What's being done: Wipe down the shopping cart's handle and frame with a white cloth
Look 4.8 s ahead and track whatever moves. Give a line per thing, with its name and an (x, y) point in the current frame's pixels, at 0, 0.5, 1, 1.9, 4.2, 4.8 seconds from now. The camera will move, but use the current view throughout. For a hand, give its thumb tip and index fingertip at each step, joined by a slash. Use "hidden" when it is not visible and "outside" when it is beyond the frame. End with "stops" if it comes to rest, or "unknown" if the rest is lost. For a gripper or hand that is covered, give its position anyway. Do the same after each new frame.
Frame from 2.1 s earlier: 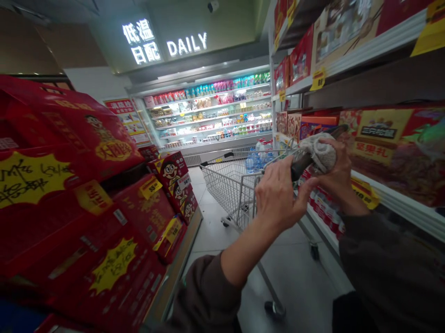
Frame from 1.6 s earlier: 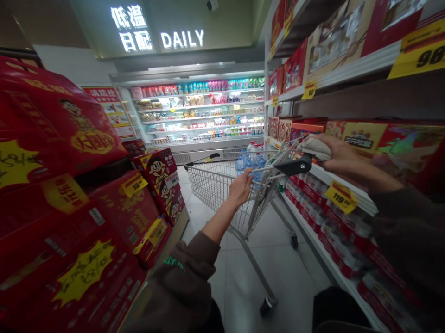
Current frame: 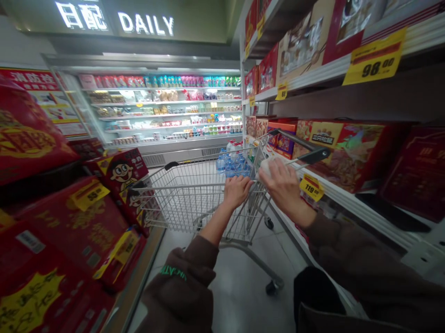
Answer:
white cloth: (270, 169) (281, 172) (274, 187) (270, 201) hidden (279, 201)
left hand: (252, 182)/(249, 186) (253, 184)/(249, 189) (253, 186)/(249, 191) (253, 188)/(249, 193) (254, 190)/(250, 195) (262, 191)/(256, 193)
right hand: (268, 177)/(263, 171) (276, 184)/(268, 176) (273, 194)/(268, 190) (268, 209)/(262, 205) unknown

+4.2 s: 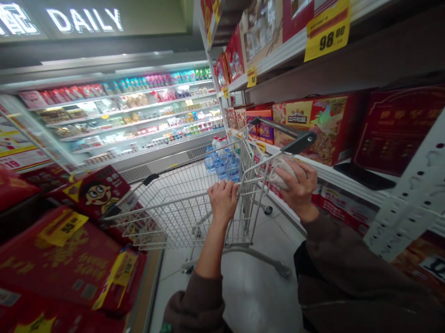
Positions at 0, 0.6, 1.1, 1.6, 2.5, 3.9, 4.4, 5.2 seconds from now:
metal wire shopping cart: (196, 196) (198, 198) (201, 203) (202, 203) (205, 200) (213, 198) stops
white cloth: hidden (261, 191) (258, 195) (262, 201) (265, 198) (281, 205) (288, 197) (286, 191)
left hand: (236, 186)/(234, 190) (244, 185)/(239, 188) (251, 185)/(246, 188) (249, 184)/(245, 184) (223, 190)/(219, 197) (234, 189)/(226, 195) stops

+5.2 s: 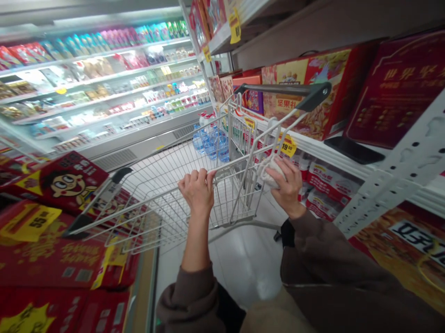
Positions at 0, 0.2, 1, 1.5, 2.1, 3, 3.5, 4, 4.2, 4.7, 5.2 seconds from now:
metal wire shopping cart: (191, 182) (189, 186) (186, 193) (180, 198) (182, 201) (179, 206) (180, 209) (172, 215) (171, 216) (161, 227) (145, 238)
white cloth: (271, 171) (261, 190) (221, 176) (240, 169) (197, 193) (230, 170) (224, 184) (213, 192) (171, 229) (125, 272) (131, 262)
left hand: (213, 173)/(207, 179) (214, 176)/(209, 173) (202, 181)/(203, 174) (201, 188)/(207, 175) (181, 201)/(184, 191) (147, 224)/(156, 226) (144, 241)/(151, 235) (112, 274)/(115, 260) (118, 273)/(120, 259) (59, 323)/(82, 286) outside/(75, 291)
right hand: (276, 184)/(264, 173) (269, 194)/(256, 186) (225, 178)/(217, 172) (243, 174)/(235, 164) (212, 193)/(197, 184) (232, 177)/(227, 163) (226, 191)/(218, 177) (217, 200)/(208, 184) (180, 235)/(163, 224) (137, 270)/(117, 265) (145, 265)/(125, 260)

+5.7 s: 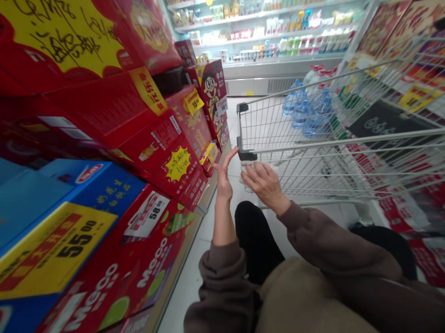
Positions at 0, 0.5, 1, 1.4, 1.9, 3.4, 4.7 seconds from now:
metal wire shopping cart: (316, 143) (318, 145) (328, 144) (331, 140) (337, 139) (354, 132) (358, 125)
white cloth: (249, 173) (257, 165) (268, 158) (275, 160) (309, 164) (354, 156) (397, 153)
left hand: (213, 166)/(239, 150) (228, 163)/(247, 147) (246, 159)/(261, 147) (259, 158)/(270, 145) (283, 156)/(286, 141) (346, 149)/(347, 133) (367, 131)/(350, 132)
right hand: (246, 178)/(241, 174) (258, 175)/(250, 170) (268, 171)/(263, 167) (279, 170)/(272, 167) (304, 166)/(297, 162) (357, 157)/(353, 152) (405, 155)/(405, 145)

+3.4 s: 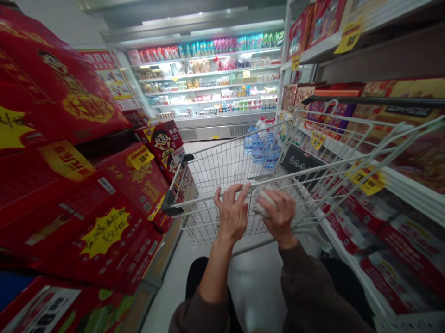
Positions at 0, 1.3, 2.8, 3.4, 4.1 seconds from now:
metal wire shopping cart: (250, 185) (252, 179) (256, 181) (264, 178) (264, 176)
white cloth: (263, 202) (291, 195) (295, 184) (319, 182) (325, 189)
left hand: (245, 202)/(249, 184) (249, 188)/(256, 181) (279, 178)/(291, 173) (286, 167)/(292, 164) (306, 168)/(311, 165)
right hand: (266, 202)/(261, 199) (297, 195)/(292, 189) (294, 193)/(289, 192) (317, 190)/(306, 184) (328, 192)/(317, 185)

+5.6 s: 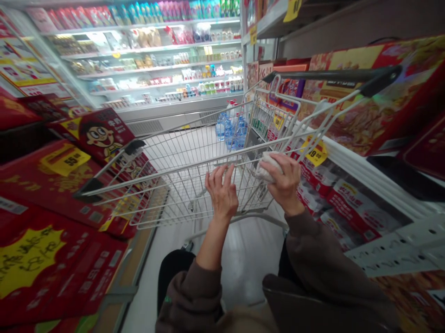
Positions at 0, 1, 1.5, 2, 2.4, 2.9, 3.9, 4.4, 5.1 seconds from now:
metal wire shopping cart: (207, 166) (201, 171) (200, 169) (211, 165) (214, 161) (217, 164) (200, 169) (195, 172) (197, 172)
white cloth: (268, 167) (261, 169) (275, 170) (279, 175) (290, 164) (279, 162) (251, 175) (242, 179) (227, 186)
left hand: (233, 185)/(234, 166) (223, 187)/(231, 169) (255, 190)/(260, 172) (266, 178)/(268, 160) (268, 179)/(270, 162) (243, 182)/(243, 159) (208, 184)/(215, 169) (203, 186)/(213, 173) (183, 188)/(198, 176)
right hand: (271, 176)/(260, 168) (262, 179)/(253, 169) (275, 179)/(269, 171) (283, 179)/(275, 172) (291, 175)/(283, 164) (281, 170)/(274, 161) (255, 182)/(243, 175) (248, 187)/(235, 180) (233, 190)/(221, 187)

